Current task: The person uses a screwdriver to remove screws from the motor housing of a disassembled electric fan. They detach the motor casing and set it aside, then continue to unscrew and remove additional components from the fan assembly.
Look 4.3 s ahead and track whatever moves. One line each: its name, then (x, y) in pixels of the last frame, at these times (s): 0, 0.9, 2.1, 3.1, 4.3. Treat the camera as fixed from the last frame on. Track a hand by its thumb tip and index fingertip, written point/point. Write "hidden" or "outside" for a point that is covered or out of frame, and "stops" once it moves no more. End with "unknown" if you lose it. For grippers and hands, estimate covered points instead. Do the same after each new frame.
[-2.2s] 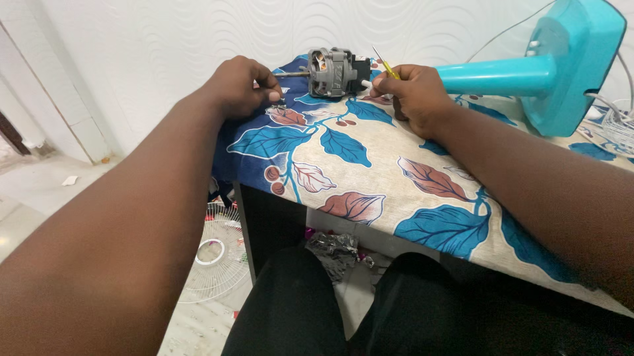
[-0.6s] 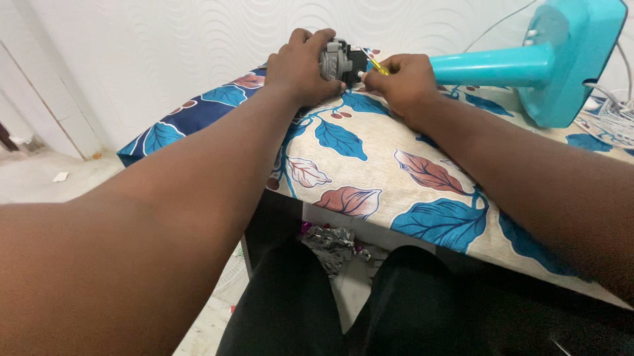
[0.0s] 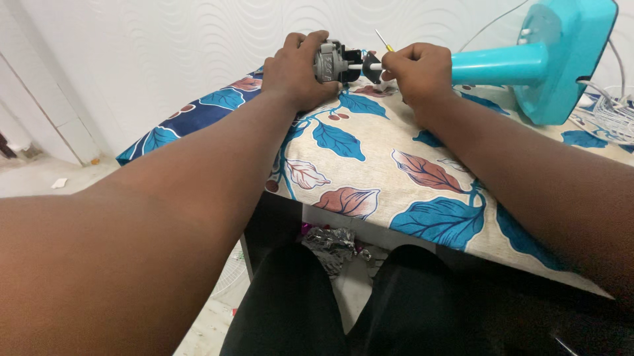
yellow screwdriver: (389, 48) (408, 70) (479, 92) (569, 106) hidden
white rod with black gearbox cover: (371, 67) (373, 75) (441, 88) (531, 120) (613, 138)
left hand: (335, 93)/(323, 34) (335, 83)/(325, 35) (431, 70)/(434, 57) (527, 104)/(514, 110) (576, 123)/(566, 124)
right hand: (387, 63)/(388, 66) (405, 76)/(399, 76) (470, 92)/(470, 97) (565, 116)/(563, 127) outside

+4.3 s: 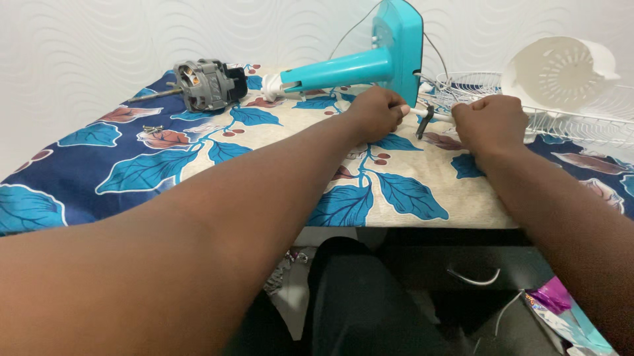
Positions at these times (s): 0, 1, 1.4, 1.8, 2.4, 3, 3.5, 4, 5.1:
grey metal fan motor: (207, 85) (206, 80) (207, 78) (216, 80) (231, 94) (226, 97) (225, 91) (235, 91) (237, 93)
yellow screwdriver: hidden (321, 108) (301, 103) (295, 96) (296, 95) (294, 98) (294, 98) (297, 99) (292, 100)
left hand: (409, 110)/(405, 112) (209, 64)/(167, 52) (218, 75)/(175, 64) (223, 85)/(190, 57) (217, 62)/(195, 55) (205, 52)/(197, 48) (209, 59)/(193, 53) (222, 68)/(212, 60) (225, 87)/(230, 70)
right hand: (457, 109)/(466, 123) (325, 117)/(329, 112) (298, 116)/(300, 108) (296, 106)/(298, 111) (296, 105)/(299, 110) (294, 108)/(297, 111) (291, 107)/(292, 105) (290, 108)/(298, 95) (283, 100)/(290, 95)

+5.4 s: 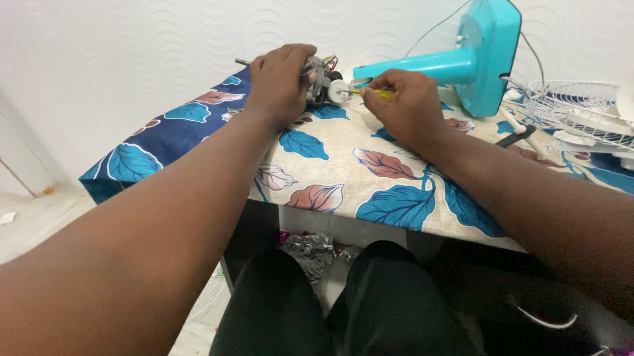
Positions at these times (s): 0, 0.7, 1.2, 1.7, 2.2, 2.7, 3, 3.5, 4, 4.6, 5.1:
right hand: (365, 93)/(372, 90) (362, 90)/(374, 88) (365, 88)/(378, 99) (355, 96)/(368, 92) (360, 90)/(377, 95) (356, 94)/(368, 82) (355, 98)/(361, 85) (355, 95)/(355, 73) (364, 100)/(356, 67) (355, 93)/(354, 68) (361, 91)/(362, 74)

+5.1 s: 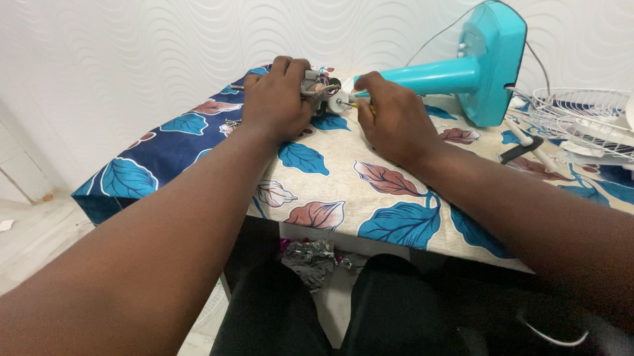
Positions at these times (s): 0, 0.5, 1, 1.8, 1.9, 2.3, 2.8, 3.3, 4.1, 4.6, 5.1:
left hand: (318, 93)/(306, 66) (318, 90)/(307, 65) (316, 92)/(306, 65) (319, 92)/(307, 65) (319, 92)/(306, 67) (315, 95)/(307, 67) (316, 95)/(308, 66) (316, 91)/(306, 66) (313, 92)/(304, 59) (306, 89)/(291, 74) (309, 93)/(314, 80)
right hand: (359, 104)/(360, 88) (360, 101)/(361, 78) (362, 121)/(362, 94) (336, 108)/(349, 103) (334, 106)/(347, 102) (341, 108)/(349, 100) (340, 109)/(345, 103) (341, 108)/(346, 104) (325, 108)/(326, 99) (322, 107)/(320, 101) (320, 102)/(320, 94)

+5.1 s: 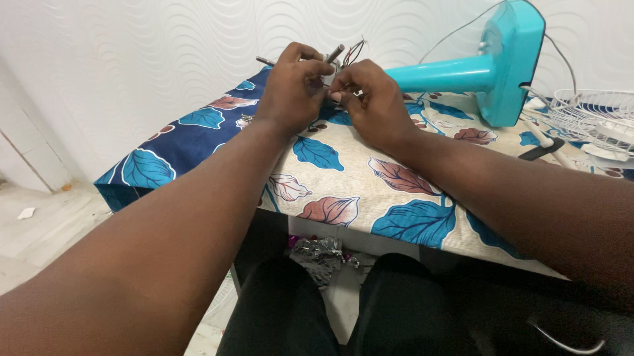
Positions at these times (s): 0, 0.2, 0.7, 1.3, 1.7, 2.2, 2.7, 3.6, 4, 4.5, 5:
grey metal fan motor: (330, 76) (333, 74) (335, 71) (337, 83) (321, 84) (322, 86) (320, 86) (327, 79) (320, 77) stops
left hand: (327, 87)/(332, 74) (336, 94)/(332, 81) (329, 89)/(335, 82) (334, 88)/(327, 86) (295, 92)/(290, 89) (234, 122)/(228, 114) (234, 125)/(234, 119) (332, 102)/(314, 54) (320, 81)/(301, 47) (328, 92)/(306, 51) (323, 100)/(313, 57)
right hand: (337, 96)/(338, 88) (344, 92)/(337, 84) (337, 89)/(343, 81) (343, 73)/(346, 64) (344, 71)/(348, 63) (345, 74)/(349, 67) (345, 75)/(349, 67) (346, 74)/(349, 60) (367, 88)/(377, 64) (357, 102)/(369, 81) (345, 109)/(360, 83)

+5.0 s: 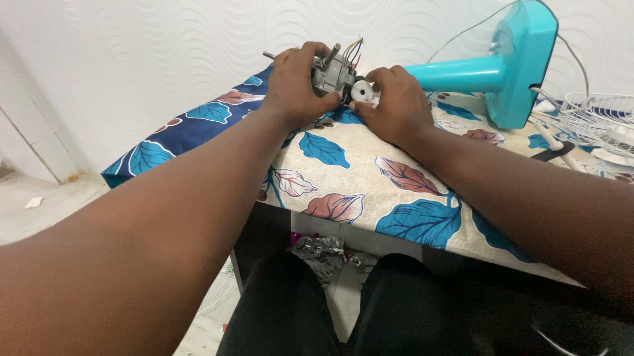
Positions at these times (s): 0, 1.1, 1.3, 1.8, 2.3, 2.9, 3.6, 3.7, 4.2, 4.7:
yellow screwdriver: hidden hidden (413, 129) (413, 129) (413, 129) (413, 129) (413, 129) (413, 129) (399, 117) (402, 95)
white plastic crank wheel: (363, 92) (375, 81) (396, 76) (434, 108) (455, 115) (481, 127) (483, 135) hidden hidden hidden
right hand: (356, 108)/(372, 82) (369, 98)/(384, 74) (384, 89)/(406, 63) (424, 117)/(440, 107) (446, 125)/(464, 116) (471, 137)/(499, 130) (479, 140)/(506, 127) (474, 131)/(496, 119) (412, 128)/(411, 115) (414, 93)/(415, 105)

